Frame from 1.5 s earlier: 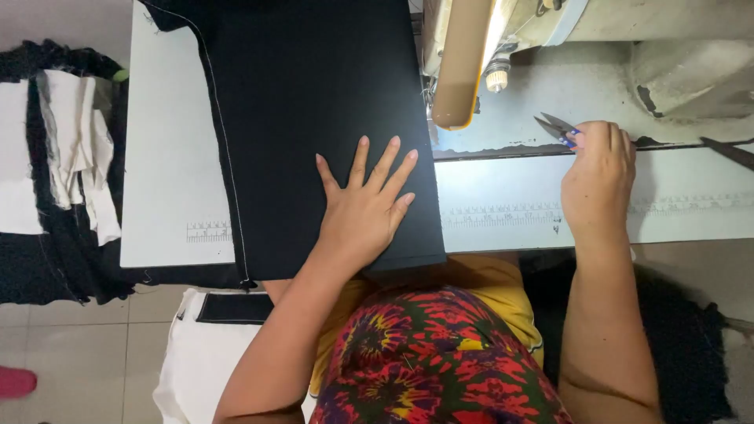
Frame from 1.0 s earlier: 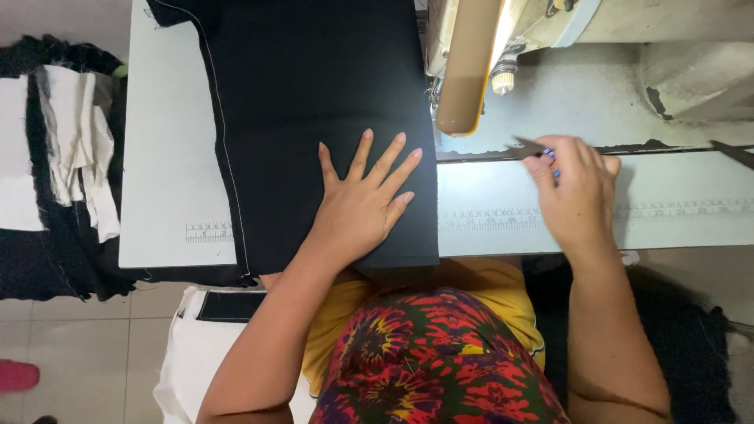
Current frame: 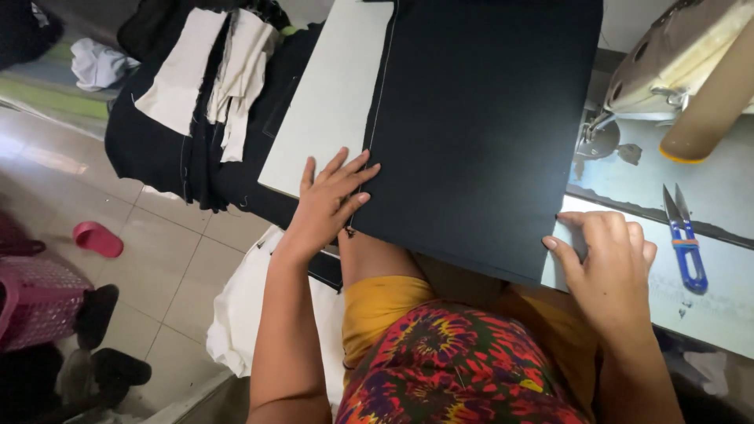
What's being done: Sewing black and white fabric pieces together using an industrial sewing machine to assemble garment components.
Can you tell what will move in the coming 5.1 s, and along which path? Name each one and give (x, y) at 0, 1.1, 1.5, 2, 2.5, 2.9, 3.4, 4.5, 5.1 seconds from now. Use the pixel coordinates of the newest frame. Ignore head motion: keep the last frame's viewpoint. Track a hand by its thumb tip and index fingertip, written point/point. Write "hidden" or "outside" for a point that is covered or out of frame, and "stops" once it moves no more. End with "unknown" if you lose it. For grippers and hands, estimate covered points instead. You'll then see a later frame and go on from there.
black shorts fabric with white print: (477, 130) (485, 99) (483, 98) (481, 117) (480, 122) (481, 123) (487, 120) (493, 88) (491, 83)
blue thread snips: (684, 241) (684, 241) (684, 241) (684, 241) (684, 241) (684, 241) (684, 241) (597, 208) (587, 197)
left hand: (365, 193)/(379, 168) (404, 154)/(404, 123) (404, 151)/(405, 118) (404, 151)/(403, 121) (407, 151)/(403, 120) (413, 154)/(404, 119) (545, 225)/(565, 189) (541, 212)/(563, 171) (542, 208)/(563, 168)
right hand: (549, 241)/(562, 222) (561, 194)/(566, 202) (539, 189)/(562, 165) (539, 215)/(538, 184) (533, 254)/(529, 226) (539, 261)/(536, 217) (592, 260)/(582, 232) (600, 217)/(611, 217) (609, 189)/(614, 207)

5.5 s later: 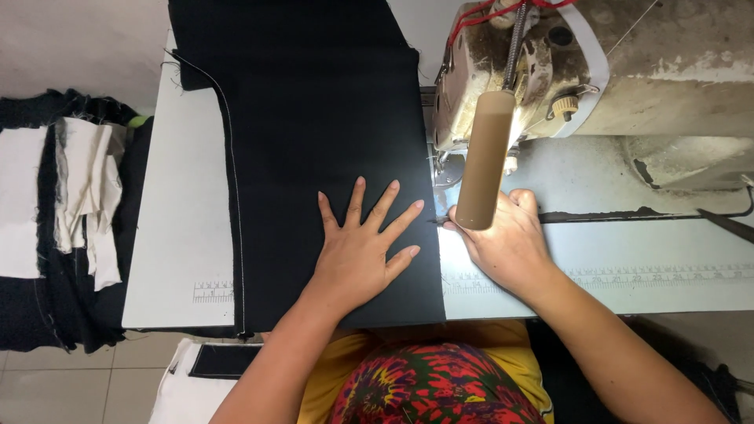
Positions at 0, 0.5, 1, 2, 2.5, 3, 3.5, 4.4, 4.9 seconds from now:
black shorts fabric with white print: (326, 153) (327, 155) (326, 153) (326, 151) (327, 150) (322, 189) (318, 199) (310, 153) (306, 144)
blue thread snips: (447, 221) (438, 220) (452, 223) (441, 220) (445, 220) (426, 384) (422, 401) (443, 188) (438, 183)
left hand: (415, 250)/(420, 208) (414, 250)/(420, 206) (415, 251)/(421, 206) (416, 251)/(423, 209) (415, 251)/(423, 208) (418, 302)/(427, 257) (412, 207)/(417, 166) stops
right hand: (453, 214)/(458, 224) (451, 214)/(450, 222) (472, 218)/(481, 232) (450, 217)/(454, 224) (452, 215)/(459, 228) (426, 353)/(417, 343) (427, 369)/(411, 357) (448, 196)/(459, 195) (455, 185)/(446, 185)

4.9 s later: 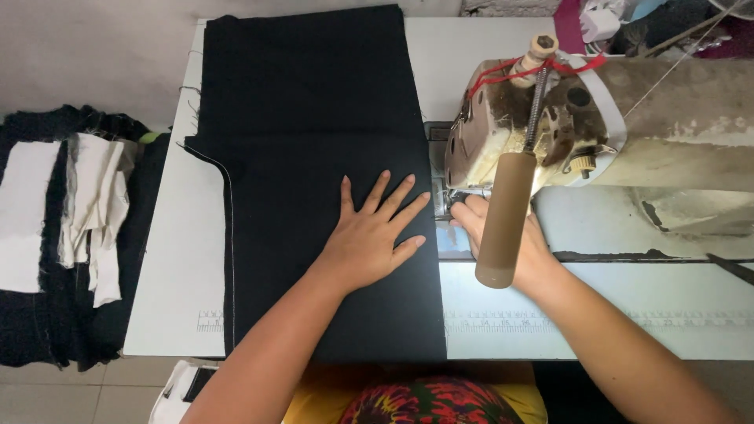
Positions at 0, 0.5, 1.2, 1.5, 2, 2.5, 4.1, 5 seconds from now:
black shorts fabric with white print: (320, 177) (321, 177) (325, 177) (324, 179) (324, 180) (326, 194) outside (300, 272)
blue thread snips: (449, 218) (434, 214) (457, 216) (441, 215) (438, 213) (622, 286) stops
left hand: (421, 241)/(428, 197) (422, 238)/(428, 195) (422, 240)/(430, 199) (422, 239)/(431, 198) (421, 238)/(430, 198) (456, 286)/(429, 274) outside (409, 280)/(407, 240)
right hand: (465, 220)/(456, 219) (450, 217)/(445, 215) (472, 223)/(466, 219) (454, 217)/(450, 221) (463, 222)/(450, 218) (515, 258)/(509, 228) outside (438, 269)/(425, 242)

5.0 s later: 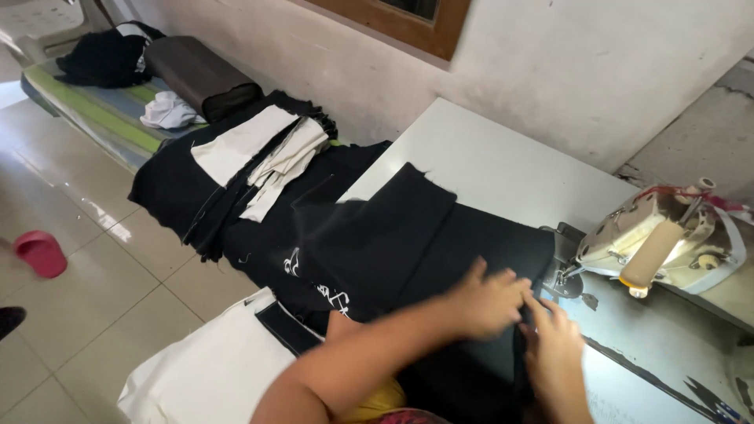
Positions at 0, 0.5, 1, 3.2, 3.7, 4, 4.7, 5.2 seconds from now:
black shorts fabric with white print: (424, 265) (380, 283) (452, 304) (554, 338) (522, 318) (544, 360) (544, 345) (542, 321)
left hand: (512, 309)/(522, 282) (404, 248)/(399, 220) (518, 325)/(535, 301) (534, 326)/(553, 315) (547, 346)/(562, 321) (533, 367)/(552, 328) (535, 341)/(552, 320) (539, 307)/(559, 294)
right hand: (526, 326)/(526, 299) (467, 309)/(449, 269) (583, 359)/(579, 321) unknown

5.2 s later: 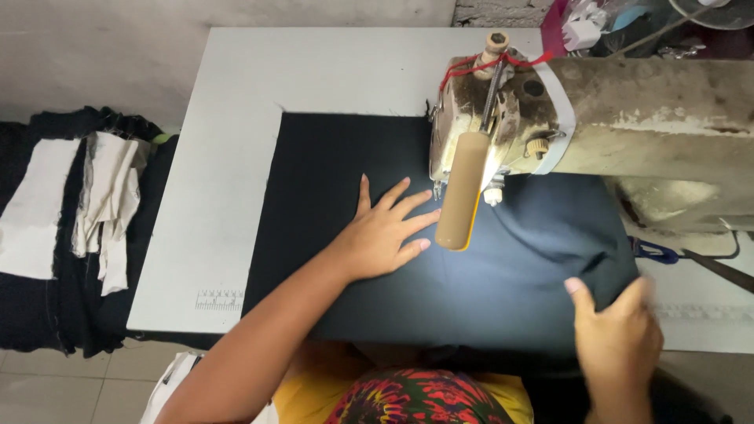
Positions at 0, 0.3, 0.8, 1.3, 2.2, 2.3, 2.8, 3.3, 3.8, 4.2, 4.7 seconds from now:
black shorts fabric with white print: (436, 253) (431, 238) (421, 229) (416, 221) (418, 213) (416, 206) (413, 206) (406, 200) (405, 191) (397, 179) (383, 159)
left hand: (425, 244)/(440, 216) (455, 288)/(454, 248) (430, 274)/(443, 244) (426, 242)/(441, 217) (430, 253)/(441, 224) (429, 247)/(441, 220) (440, 269)/(443, 235) (433, 266)/(441, 239) (423, 260)/(437, 238) (416, 243)/(433, 228) (413, 219)/(428, 211)
right hand: (573, 284)/(621, 278) (479, 287)/(498, 246) (466, 282)/(455, 251) (455, 250)/(452, 219) (460, 266)/(446, 235) (460, 258)/(444, 230) (460, 284)/(457, 256) (459, 275)/(446, 250) (467, 266)/(445, 244) (468, 250)/(448, 240) (470, 228)/(458, 215)

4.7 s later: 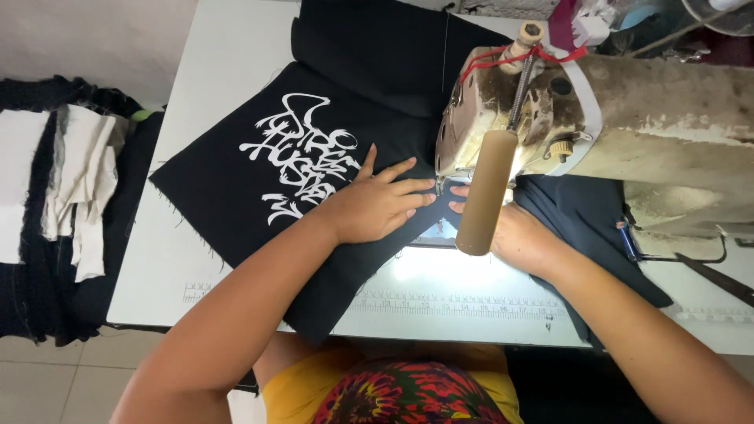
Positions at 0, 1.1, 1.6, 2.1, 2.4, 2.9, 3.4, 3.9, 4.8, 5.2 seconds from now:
black shorts fabric with white print: (383, 147) (409, 130) (399, 165) (343, 244) (372, 258) (422, 235) (428, 226) (427, 213) (418, 208) (411, 204)
left hand: (412, 211)/(426, 204) (408, 119)/(406, 100) (409, 125)/(419, 94) (372, 196)/(385, 192) (395, 244)/(401, 212) (418, 229)/(429, 202) (425, 213)/(430, 191) (423, 269)/(430, 230) (427, 290)/(429, 247) (430, 265)/(431, 222)

